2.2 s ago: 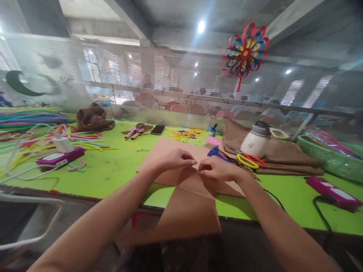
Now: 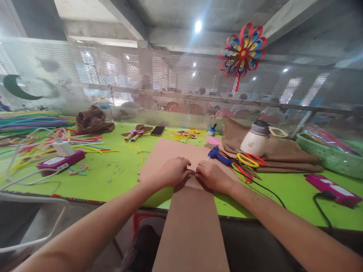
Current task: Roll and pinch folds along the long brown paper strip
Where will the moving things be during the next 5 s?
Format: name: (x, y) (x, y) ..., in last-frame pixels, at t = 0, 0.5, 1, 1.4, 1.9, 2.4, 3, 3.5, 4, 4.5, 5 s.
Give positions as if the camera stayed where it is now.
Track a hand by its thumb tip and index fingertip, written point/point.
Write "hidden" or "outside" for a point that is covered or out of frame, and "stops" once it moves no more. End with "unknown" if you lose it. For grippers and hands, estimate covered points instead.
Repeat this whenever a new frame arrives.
long brown paper strip: (192, 223) (190, 219) (190, 221) (191, 222) (193, 221) (197, 212) (198, 212) (200, 209) (198, 201) (202, 206) (206, 208)
left hand: (193, 174)/(191, 168) (189, 172)/(188, 174) (187, 172)/(188, 175) (187, 173)/(187, 176) (185, 168)/(191, 167) (197, 168)/(187, 175) (196, 171)/(190, 175) (196, 167)/(197, 170) (195, 162)/(198, 165) (194, 163)/(196, 165) (194, 161)/(188, 168)
right hand: (197, 174)/(200, 176) (201, 175)/(202, 177) (207, 179)/(205, 179) (208, 180)/(207, 180) (209, 179)/(207, 181) (205, 175)/(200, 172) (205, 174)/(199, 170) (203, 165)/(201, 168) (203, 163)/(201, 162) (205, 160)/(205, 162) (207, 158)/(207, 161)

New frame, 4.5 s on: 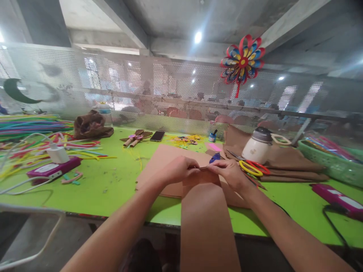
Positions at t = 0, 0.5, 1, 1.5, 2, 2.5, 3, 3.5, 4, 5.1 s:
long brown paper strip: (206, 219) (210, 222) (212, 222) (202, 225) (198, 224) (209, 224) (217, 233) (207, 226) (219, 219) (204, 220)
left hand: (197, 171)/(199, 173) (196, 169)/(190, 176) (194, 171)/(187, 180) (194, 173)/(194, 176) (194, 173)/(191, 178) (206, 186)/(206, 188) (194, 161)/(194, 166) (191, 183)/(192, 183) (192, 183)/(192, 185) (184, 182)/(185, 186)
right hand: (209, 168)/(208, 170) (210, 166)/(210, 169) (208, 170)/(209, 174) (205, 173)/(207, 178) (205, 174)/(208, 181) (218, 191)/(209, 186) (200, 182)/(199, 184) (199, 185)/(197, 184) (206, 185)/(205, 188) (211, 187)/(208, 190)

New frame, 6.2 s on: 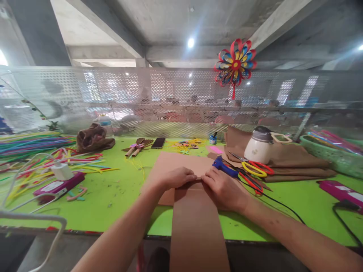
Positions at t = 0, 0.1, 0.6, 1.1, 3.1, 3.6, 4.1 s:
long brown paper strip: (197, 224) (198, 225) (201, 226) (205, 228) (223, 224) (266, 226) (206, 245)
left hand: (198, 178)/(190, 186) (199, 179)/(190, 186) (197, 177)/(188, 184) (197, 180)/(193, 186) (197, 180)/(191, 185) (201, 183)/(201, 186) unknown
right hand: (208, 183)/(203, 182) (210, 180)/(203, 175) (201, 176)/(209, 184) (205, 177)/(211, 185) (216, 172)/(207, 169) (208, 184)/(205, 182) (200, 191)/(199, 187)

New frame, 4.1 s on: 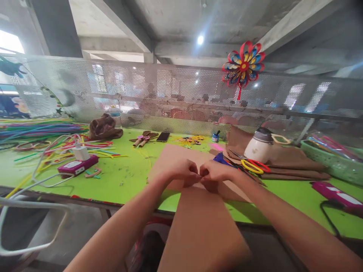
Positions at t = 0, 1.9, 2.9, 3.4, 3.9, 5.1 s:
long brown paper strip: (201, 223) (202, 194) (198, 215) (199, 221) (199, 221) (200, 223)
right hand: (200, 179)/(199, 176) (208, 176)/(210, 182) (209, 182)/(208, 185) (211, 182)/(209, 185) (216, 183)/(212, 185) (211, 181)/(210, 182)

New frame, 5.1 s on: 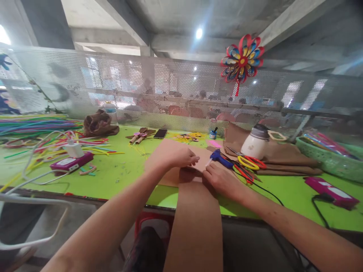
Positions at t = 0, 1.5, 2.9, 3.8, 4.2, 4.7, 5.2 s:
long brown paper strip: (197, 219) (200, 203) (208, 209) (208, 206) (202, 205) (201, 202) (184, 194)
left hand: (198, 160)/(194, 166) (200, 166)/(202, 168) (197, 170)/(194, 173) (193, 162)/(190, 168) (192, 160)/(190, 164) (195, 166)/(197, 168) (194, 161)/(198, 164)
right hand: (208, 178)/(207, 179) (205, 166)/(203, 168) (205, 166)/(204, 169) (209, 162)/(211, 167) (210, 161)/(212, 167) (215, 169)/(203, 159) (208, 173)/(204, 175)

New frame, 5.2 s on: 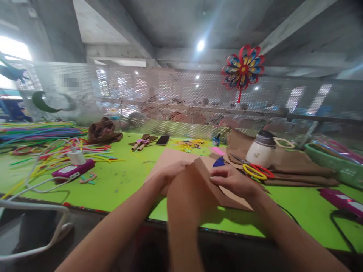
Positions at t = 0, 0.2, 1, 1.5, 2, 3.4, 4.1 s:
long brown paper strip: (186, 206) (197, 214) (197, 234) (195, 234) (196, 233) (191, 234) (196, 231)
left hand: (197, 170)/(200, 172) (194, 164)/(196, 170) (196, 184)/(196, 185) (195, 182)/(197, 186) (197, 185)/(196, 189) (190, 183)/(188, 186) (197, 172)/(196, 177)
right hand: (211, 183)/(207, 185) (205, 187)/(206, 191) (204, 185)/(206, 188) (210, 188)/(210, 190) (214, 190)/(214, 192) (211, 191)/(212, 192) (214, 186)/(210, 185)

